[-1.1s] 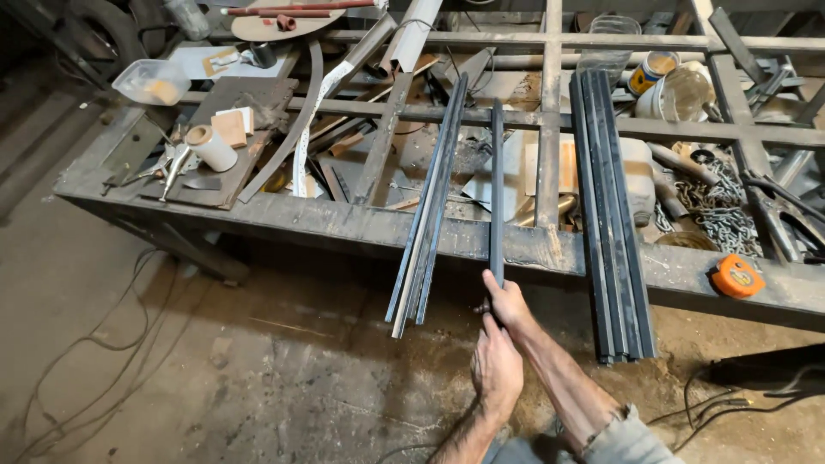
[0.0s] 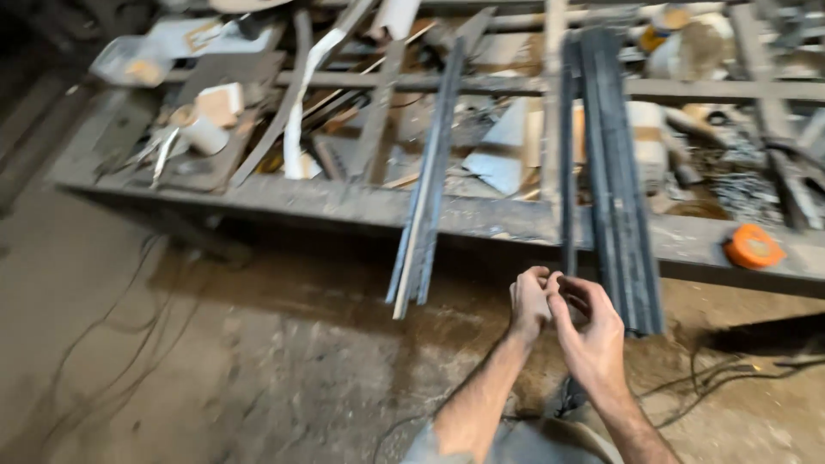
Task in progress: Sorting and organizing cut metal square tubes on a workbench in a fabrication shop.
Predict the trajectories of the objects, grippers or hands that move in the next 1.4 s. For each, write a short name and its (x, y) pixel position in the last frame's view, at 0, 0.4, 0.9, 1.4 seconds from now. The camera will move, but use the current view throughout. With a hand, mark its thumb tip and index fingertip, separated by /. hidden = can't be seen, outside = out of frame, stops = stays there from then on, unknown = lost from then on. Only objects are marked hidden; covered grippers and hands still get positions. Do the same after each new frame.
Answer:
dark metal square tube: (441, 174) (443, 156) (469, 166) (477, 180)
left hand: (553, 277)/(546, 275) (399, 302)/(384, 291) (410, 293)/(404, 284) (498, 263)/(489, 262)
right hand: (550, 295)/(561, 277) (426, 261)/(423, 269) (473, 262)/(471, 268) (500, 288)/(500, 296)

